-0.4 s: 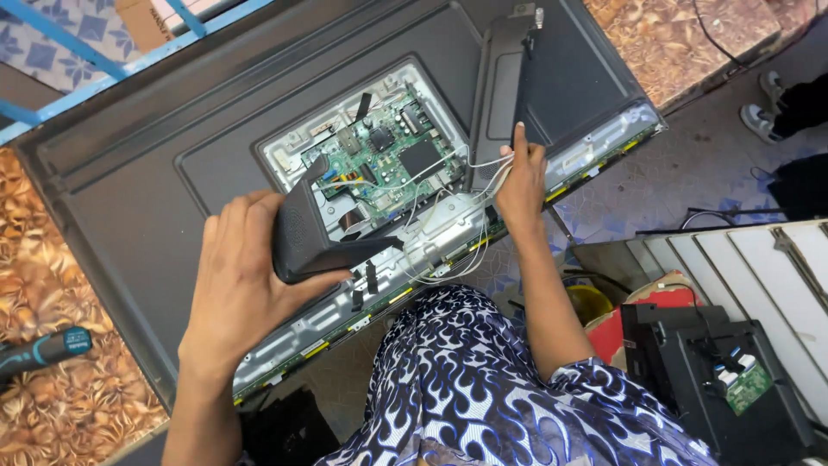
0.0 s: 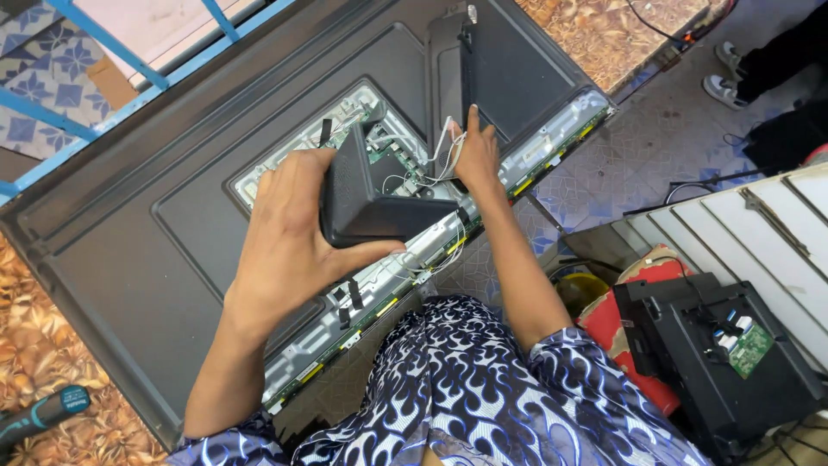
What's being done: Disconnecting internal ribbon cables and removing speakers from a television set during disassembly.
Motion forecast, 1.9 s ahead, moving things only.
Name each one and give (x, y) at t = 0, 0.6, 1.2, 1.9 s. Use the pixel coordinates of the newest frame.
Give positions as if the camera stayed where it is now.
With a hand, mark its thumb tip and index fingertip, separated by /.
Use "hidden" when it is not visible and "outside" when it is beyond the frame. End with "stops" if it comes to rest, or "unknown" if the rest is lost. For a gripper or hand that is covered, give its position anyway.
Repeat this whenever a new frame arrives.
black speaker housing with white wires: (366, 201) (421, 265) (637, 385) (733, 378)
black speaker housing with white wires: (450, 88) (536, 203) (682, 374) (745, 374)
left hand: (400, 253)/(340, 166) (368, 214)/(409, 186) (681, 309)/(655, 324) (753, 361)/(704, 358)
right hand: (454, 124)/(475, 107) (603, 301)/(574, 255) (708, 431)/(698, 408) (747, 407)/(762, 398)

